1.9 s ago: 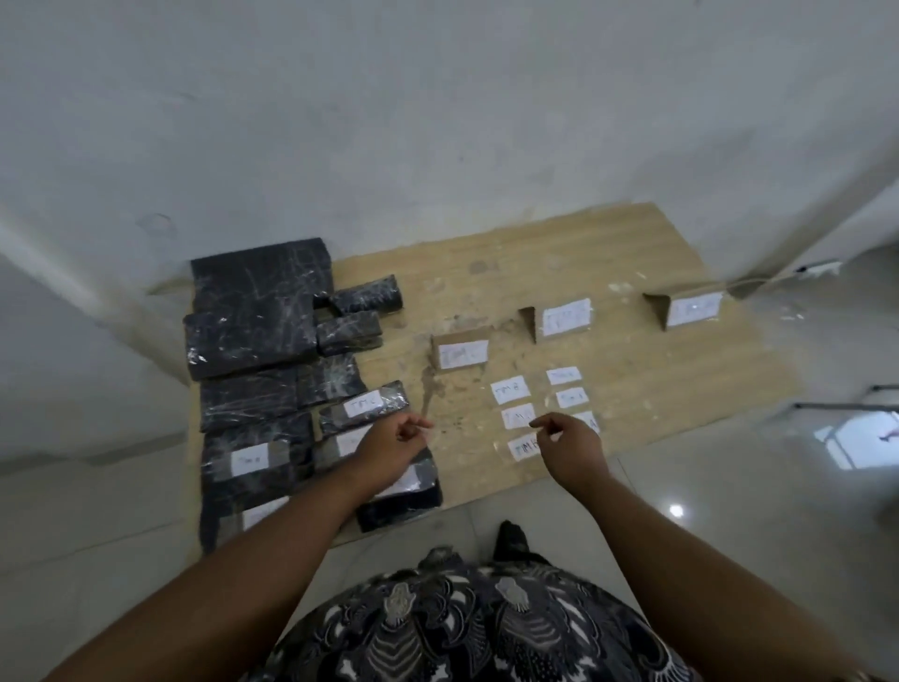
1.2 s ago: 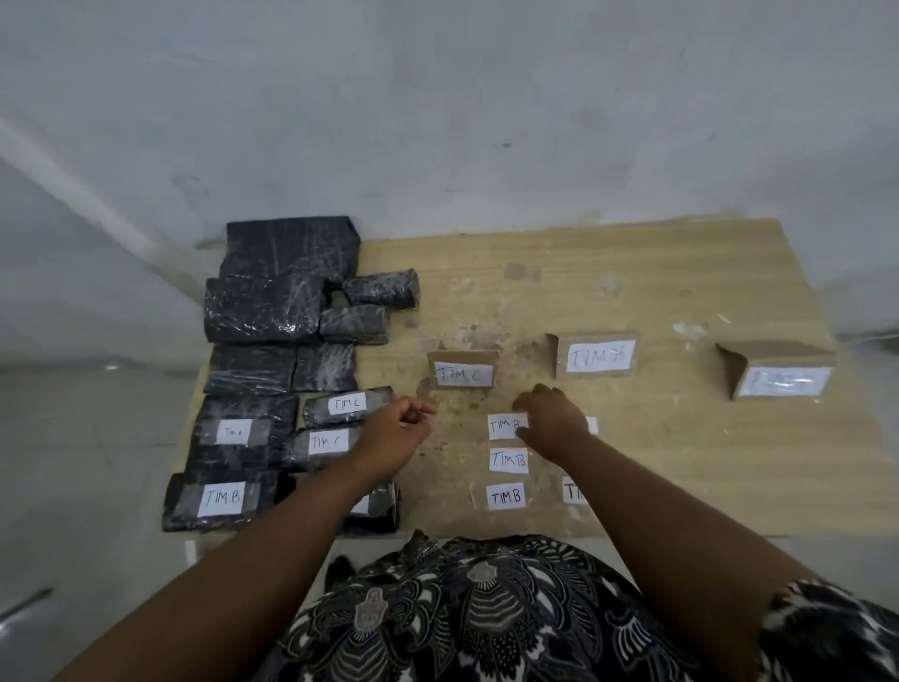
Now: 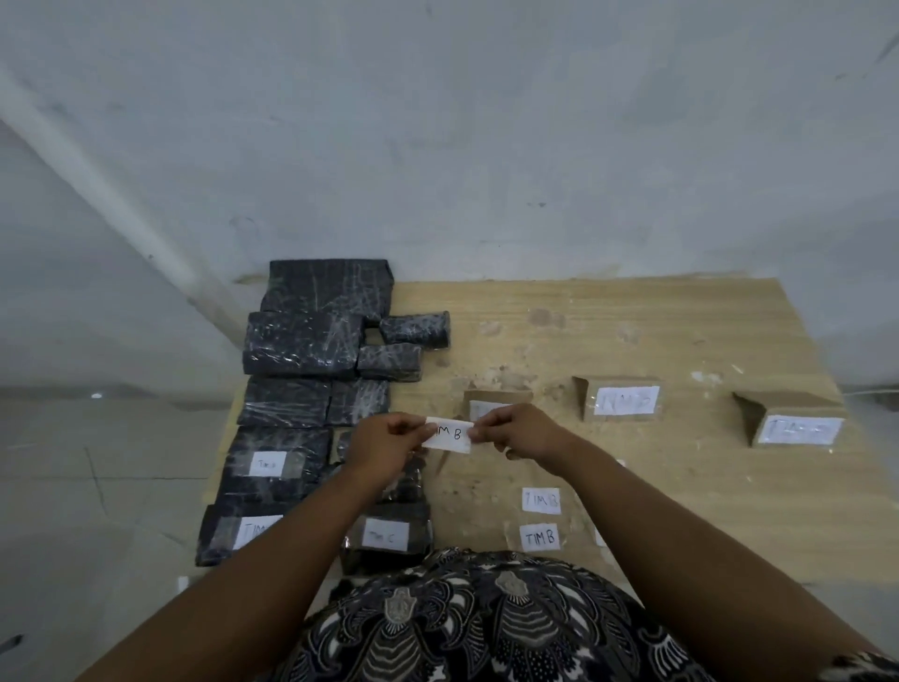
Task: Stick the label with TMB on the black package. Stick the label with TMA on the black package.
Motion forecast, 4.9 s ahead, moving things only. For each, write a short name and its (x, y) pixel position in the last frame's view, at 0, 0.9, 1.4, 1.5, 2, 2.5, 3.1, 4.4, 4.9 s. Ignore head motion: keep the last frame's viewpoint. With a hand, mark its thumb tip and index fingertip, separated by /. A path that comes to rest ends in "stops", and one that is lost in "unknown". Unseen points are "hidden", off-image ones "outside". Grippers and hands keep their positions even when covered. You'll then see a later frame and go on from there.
white TIM B label: (448, 435) (265, 411) (268, 396) (270, 397) (280, 398) stops
left hand: (433, 430)/(427, 426) (235, 407)/(235, 405) (246, 391)/(240, 395) (249, 393)/(238, 395) (262, 402)/(251, 395) (273, 406)/(268, 398) (235, 418)/(236, 401) (428, 495)/(442, 483) (468, 528)/(484, 510)
right hand: (470, 436)/(474, 437) (270, 406)/(283, 406) (275, 388)/(289, 388) (280, 390)/(293, 391) (293, 388)/(310, 396) (298, 389)/(313, 398) (330, 408)/(336, 396) (554, 515)/(547, 498) (553, 552)/(542, 511)

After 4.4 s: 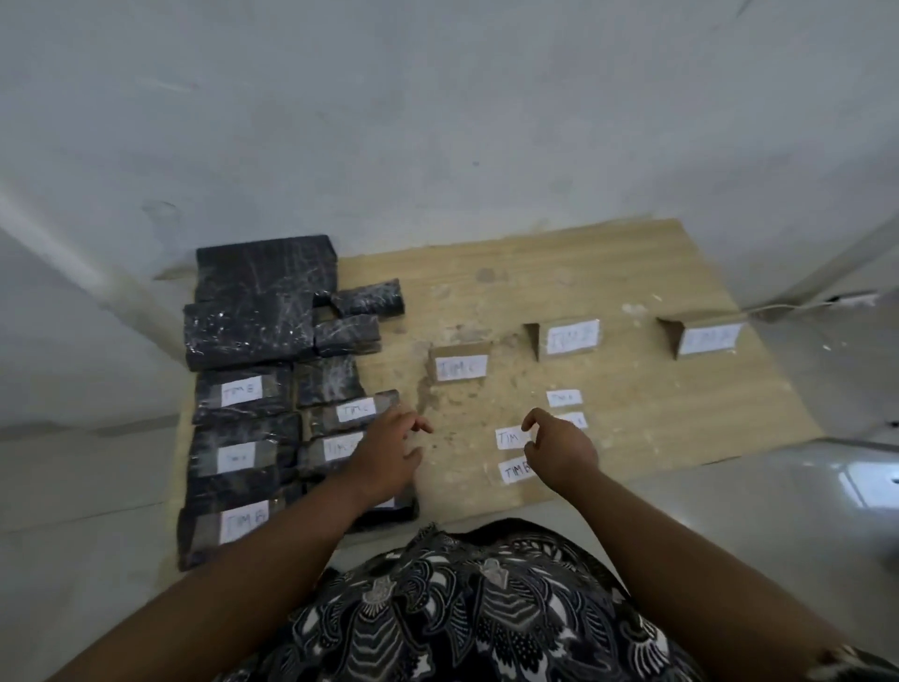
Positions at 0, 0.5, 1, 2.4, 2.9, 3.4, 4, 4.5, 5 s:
white TIM B label: (515, 470) (515, 470) (521, 461) (331, 411) (327, 385) stops
left hand: (419, 449)/(431, 436) (462, 473)/(473, 454) (484, 452)/(486, 437) (303, 403)/(305, 408) (298, 384)/(297, 385) (309, 372)/(303, 382) (308, 372)/(296, 375) (302, 383)/(313, 380) (297, 391)/(308, 372)
right hand: (535, 445)/(526, 433) (537, 481)/(521, 449) (530, 472)/(542, 458) (346, 411)/(352, 414) (342, 380)/(347, 381) (346, 368)/(350, 373) (357, 363)/(356, 365) (346, 379)/(342, 376) (357, 377)/(350, 368)

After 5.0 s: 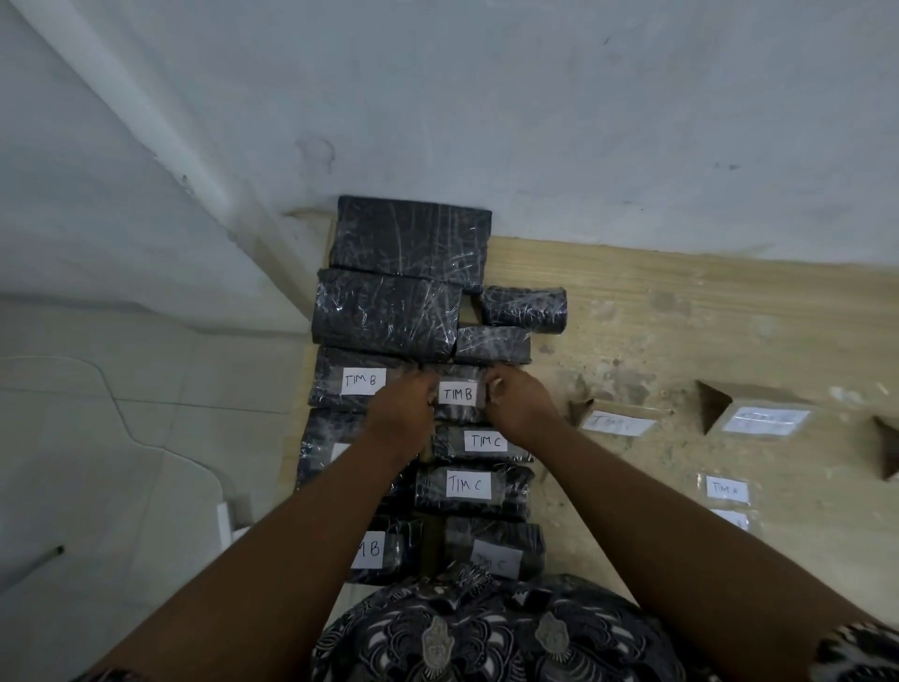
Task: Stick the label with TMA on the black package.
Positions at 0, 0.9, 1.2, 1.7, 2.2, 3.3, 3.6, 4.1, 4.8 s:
white TIM B label: (660, 526) (660, 526) (660, 526) (660, 526) (656, 529) (524, 461) (468, 453) (487, 392) (498, 341)
left hand: (424, 405)/(439, 384) (483, 502)/(504, 482) (511, 495)/(534, 476) (625, 529)/(641, 506) (600, 564)/(620, 542) (497, 456)/(493, 449) (444, 449)/(434, 441) (463, 387)/(457, 391) (478, 337)/(470, 342)
right hand: (493, 404)/(486, 389) (573, 493)/(560, 478) (641, 486)/(622, 475) (715, 540)/(698, 515) (659, 543)/(661, 510) (546, 462)/(550, 468) (493, 457)/(497, 452) (512, 397)/(516, 398) (518, 341)/(522, 349)

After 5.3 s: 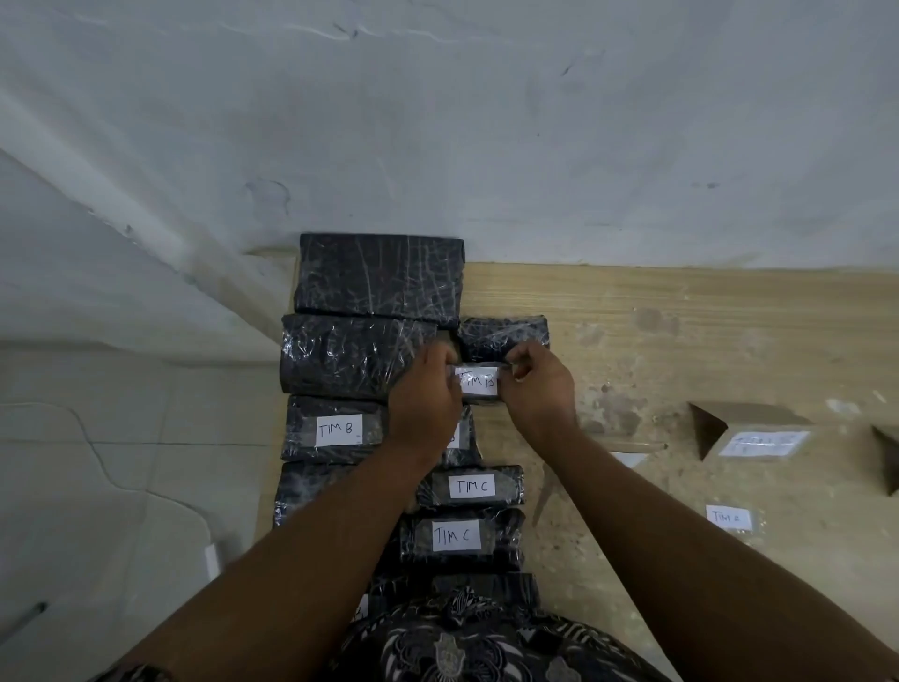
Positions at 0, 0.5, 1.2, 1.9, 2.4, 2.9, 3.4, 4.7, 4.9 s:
white TIM A label: (728, 518) (728, 518) (728, 518) (728, 518) (728, 518) (728, 518) (741, 530) (365, 478) (348, 458)
left hand: (455, 373)/(451, 366) (442, 393)/(451, 364) (429, 478)/(442, 447) (529, 537)/(527, 497) (700, 566)/(700, 537) (677, 559)/(679, 535) (654, 536)/(654, 509) (336, 470)/(347, 473) (319, 450)/(327, 450)
right hand: (505, 374)/(508, 366) (489, 383)/(495, 384) (512, 452)/(506, 438) (627, 517)/(610, 509) (754, 538)/(742, 514) (737, 522)/(738, 500) (774, 531)/(753, 516) (395, 479)/(434, 434) (397, 445)/(394, 447)

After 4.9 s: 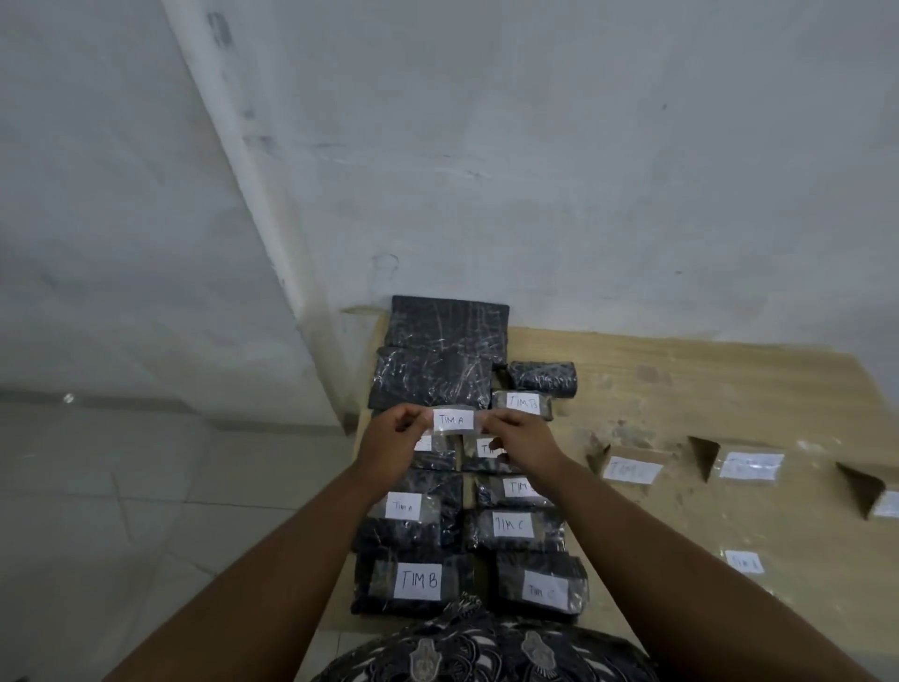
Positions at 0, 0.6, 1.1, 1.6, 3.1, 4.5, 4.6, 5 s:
white TIM A label: (452, 419) (441, 379) stops
white TIM A label: (743, 561) (743, 561) (743, 561) (743, 561) (743, 561) (743, 561) (740, 554) (727, 524)
left hand: (429, 416)/(433, 418) (416, 372)/(416, 373) (409, 371)/(409, 370) (425, 377)/(421, 369) (473, 454)/(478, 448) (726, 530)/(688, 499) (721, 535)/(686, 503) (719, 530)/(682, 501)
right hand: (482, 417)/(478, 422) (471, 376)/(467, 380) (458, 381)/(458, 383) (447, 380)/(450, 377) (542, 461)/(541, 446) (758, 573)/(745, 537) (751, 565)/(747, 543) (726, 530)/(736, 531)

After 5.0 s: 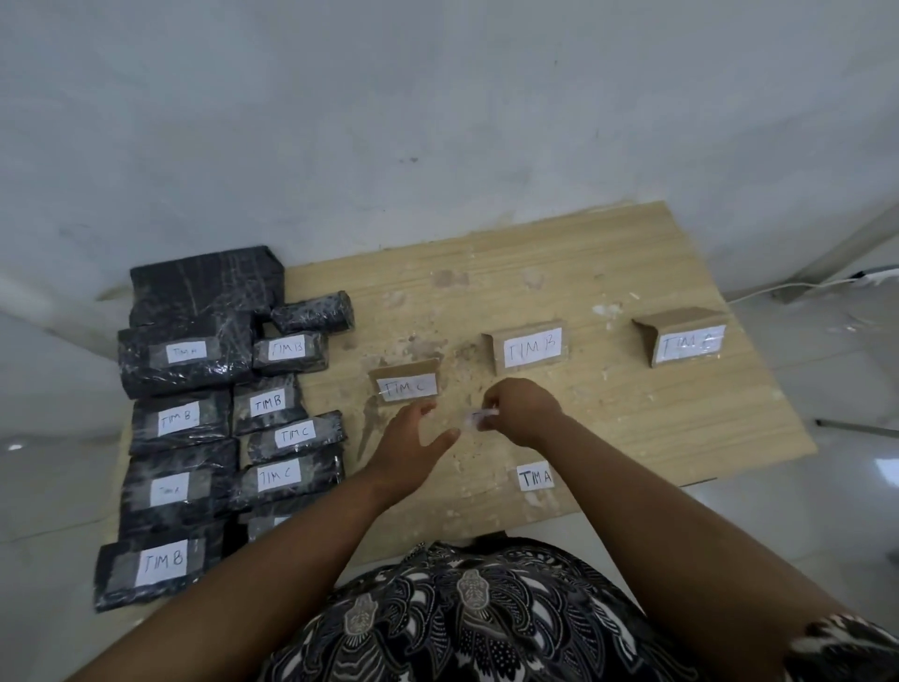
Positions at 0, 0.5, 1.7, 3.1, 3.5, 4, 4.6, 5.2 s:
white TIM A label: (482, 418) (334, 400) (199, 318) (299, 297) (298, 295) (303, 300) (304, 300) (277, 299)
left hand: (456, 429)/(437, 407) (313, 398)/(313, 405) (172, 324)/(179, 331) (277, 300)/(274, 308) (279, 305)/(280, 292) (301, 314)/(299, 302) (276, 320)/(288, 320) (250, 354)/(267, 335)
right hand: (479, 424)/(491, 421) (352, 402)/(360, 412) (283, 306)/(291, 309) (326, 297)/(332, 298) (333, 294)/(324, 290) (332, 309)/(320, 290) (333, 300)/(332, 285) (347, 332)/(354, 289)

